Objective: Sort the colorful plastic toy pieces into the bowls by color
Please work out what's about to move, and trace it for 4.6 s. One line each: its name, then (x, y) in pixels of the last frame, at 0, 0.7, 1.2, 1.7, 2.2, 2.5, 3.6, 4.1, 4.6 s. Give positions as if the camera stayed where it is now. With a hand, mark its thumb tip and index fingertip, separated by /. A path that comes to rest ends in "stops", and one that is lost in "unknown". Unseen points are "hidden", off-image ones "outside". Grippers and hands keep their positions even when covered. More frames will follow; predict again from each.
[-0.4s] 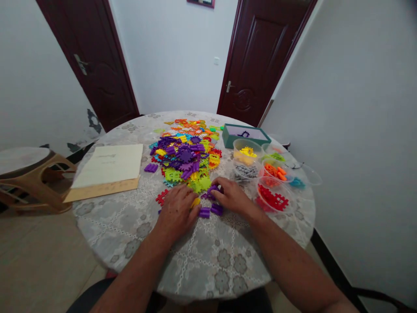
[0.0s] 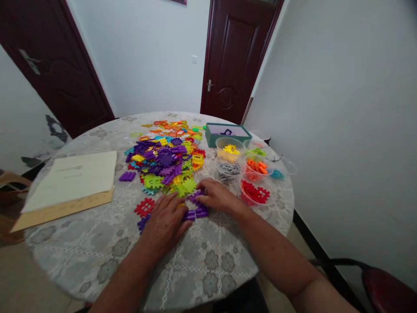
purple double-tube piece: (190, 216) (182, 200) (189, 205) (203, 177) (193, 193) (189, 197) (225, 130) hidden hidden
purple double-tube piece: (202, 212) (202, 212) (202, 212) (206, 218) (183, 199) (183, 200) (224, 133) hidden hidden
small purple flat piece: (195, 197) (198, 185) (189, 198) (201, 180) (193, 200) (191, 199) (227, 132) hidden hidden
left hand: (187, 220)/(188, 213) (181, 206)/(180, 199) (192, 209)/(187, 203) (205, 227)/(208, 214) (183, 204)/(181, 199) (179, 205)/(180, 198) (136, 171)/(133, 168) (125, 175)/(124, 172) (125, 186)/(130, 183)
right hand: (197, 199)/(196, 193) (199, 183)/(197, 180) (190, 196)/(189, 194) (202, 179)/(202, 173) (193, 198)/(190, 192) (186, 206)/(185, 194) (220, 130)/(223, 126) (221, 125)/(223, 120) (179, 216)/(162, 210)

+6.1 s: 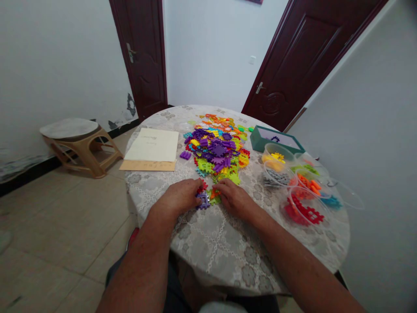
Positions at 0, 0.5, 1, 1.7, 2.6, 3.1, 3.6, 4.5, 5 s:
orange toothed square piece: (214, 193) (221, 196) (237, 185) (323, 175) hidden hidden hidden hidden hidden
light green toothed square piece: (216, 200) (216, 200) (216, 200) (216, 200) (214, 197) (219, 189) (220, 182) (221, 192) hidden
lime green round gear: (233, 178) (233, 178) (233, 178) (233, 178) (233, 178) (233, 178) (209, 179) (214, 192) (209, 182)
left hand: (198, 202)/(202, 195) (199, 202)/(202, 199) (199, 192)/(200, 192) (201, 190)/(202, 192) (195, 189)/(201, 185) (206, 193)/(212, 183) (203, 181)/(205, 182) (208, 194)/(212, 194) (207, 187)/(208, 186)
right hand: (222, 195)/(211, 189) (228, 201)/(222, 193) (236, 193)/(236, 184) (319, 178)/(318, 178) (219, 204)/(211, 194) (223, 192)/(217, 191) (223, 187)/(218, 176) (229, 191)/(225, 185) (229, 185)/(228, 179)

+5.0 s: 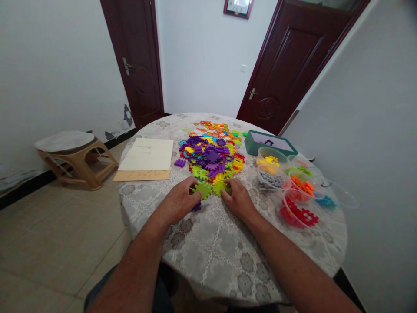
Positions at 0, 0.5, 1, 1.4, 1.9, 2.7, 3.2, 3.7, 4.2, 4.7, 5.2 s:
lime green round gear: (203, 189) (209, 193) (203, 182) (204, 185) (204, 186) (206, 186) (219, 185) (284, 162) (300, 167) stops
lime green toothed piece: (220, 186) (216, 192) (199, 178) hidden hidden (213, 188) (226, 185) (292, 162) (303, 165) hidden hidden
lime green toothed square piece: hidden (227, 178) (228, 181) (227, 190) (223, 197) (225, 193) (231, 187) (296, 163) (305, 167) hidden hidden
left hand: (200, 195)/(201, 193) (207, 196)/(209, 193) (201, 186)/(199, 184) (203, 186)/(202, 182) (203, 188)/(203, 188) (212, 186)/(209, 183) (223, 185)/(217, 179) (208, 179)/(204, 172) (196, 184)/(193, 178) (187, 198)/(191, 188) (194, 202)/(193, 197)
right hand: (224, 191)/(223, 184) (218, 196)/(220, 194) (231, 186)/(233, 175) (232, 192)/(228, 186) (235, 185)/(237, 192) (226, 194)/(224, 189) (227, 187)/(224, 178) (284, 167)/(287, 160) (311, 160)/(310, 154) (272, 179)/(267, 175) (207, 214)/(205, 197)

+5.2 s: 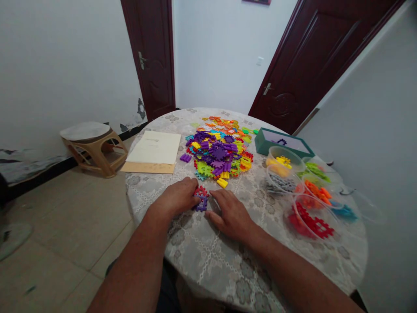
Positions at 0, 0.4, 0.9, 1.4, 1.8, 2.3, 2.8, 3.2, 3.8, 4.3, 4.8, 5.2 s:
red toothed square piece: (201, 192) (201, 192) (212, 189) (209, 197) (235, 196) (277, 195) hidden hidden hidden hidden hidden hidden
dark purple toothed square piece: (200, 203) (207, 200) (206, 196) (205, 191) (211, 193) (217, 189) (220, 191) (237, 208) (286, 139) hidden hidden hidden
left hand: (197, 199)/(196, 193) (205, 202)/(207, 190) (204, 198)/(205, 199) (204, 193)/(203, 194) (213, 196)/(207, 197) (224, 190)/(219, 191) (224, 192)/(224, 189) (235, 208)/(238, 192) (215, 197)/(220, 191) (208, 192)/(213, 184) (190, 184)/(191, 178) (187, 184)/(188, 177)
right hand: (209, 212)/(209, 194) (210, 211)/(212, 200) (212, 210)/(209, 196) (210, 205)/(208, 195) (212, 203)/(214, 194) (268, 203)/(268, 183) (297, 205)/(290, 197) (241, 205)/(234, 201) (294, 139)/(290, 139) (275, 138)/(272, 137) (198, 169)/(200, 161) (192, 173)/(201, 166)

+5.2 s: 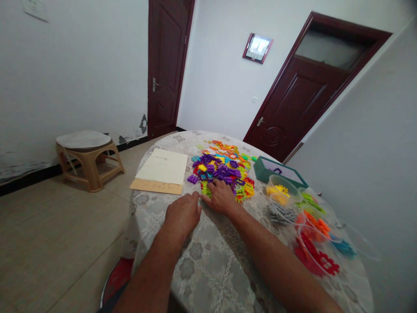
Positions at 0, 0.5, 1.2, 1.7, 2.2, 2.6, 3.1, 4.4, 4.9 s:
yellow double-tube piece: hidden hidden hidden hidden hidden (239, 221) (256, 232) stops
dark purple lattice square piece: hidden hidden hidden hidden hidden (242, 209) (242, 209) (249, 212) (249, 203)
lime green lattice square piece: (206, 189) (217, 210) (231, 222) (226, 236) (197, 223) hidden hidden (201, 224) (201, 224)
lime green flat piece: hidden hidden (216, 200) (216, 199) (201, 195) stops
left hand: (198, 208)/(198, 200) (216, 233)/(211, 200) (230, 243)/(232, 211) (212, 218)/(216, 202) (230, 237)/(230, 210) (216, 223)/(217, 203) (225, 229)/(226, 210) (240, 239)/(238, 218) (241, 237)/(239, 215)
right hand: (201, 196)/(208, 189) (214, 221)/(216, 208) (236, 219)/(238, 204) (236, 222)/(238, 204) (240, 220)/(235, 207) (248, 216)/(243, 209) (241, 223)/(235, 215) (253, 217)/(247, 204) (249, 207)/(246, 201)

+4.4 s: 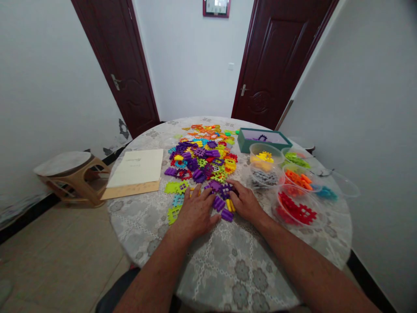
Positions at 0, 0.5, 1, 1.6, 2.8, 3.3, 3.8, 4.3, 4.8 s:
yellow double-tube piece: (230, 205) (230, 205) (230, 205) (230, 205) (228, 192) (229, 189) (223, 193) (222, 192) (252, 167)
dark purple lattice square piece: (225, 190) (224, 181) (229, 187) (228, 185) (202, 182) (209, 188) (214, 190) (213, 190) (205, 187)
purple double-tube piece: (219, 203) (219, 203) (219, 206) (212, 198) stops
left hand: (220, 217)/(218, 197) (221, 214)/(218, 194) (217, 215)/(220, 202) (214, 201)/(216, 187) (203, 185)/(201, 178) (210, 190)/(208, 182) (222, 198)/(216, 183) (219, 197)/(217, 183) (206, 187)/(204, 179)
right hand: (232, 192)/(225, 181) (226, 184)/(223, 179) (234, 187)/(231, 182) (232, 186)/(229, 179) (229, 195)/(227, 189) (232, 194)/(231, 190) (226, 200)/(223, 197) (224, 200)/(223, 195) (255, 174)/(246, 165)

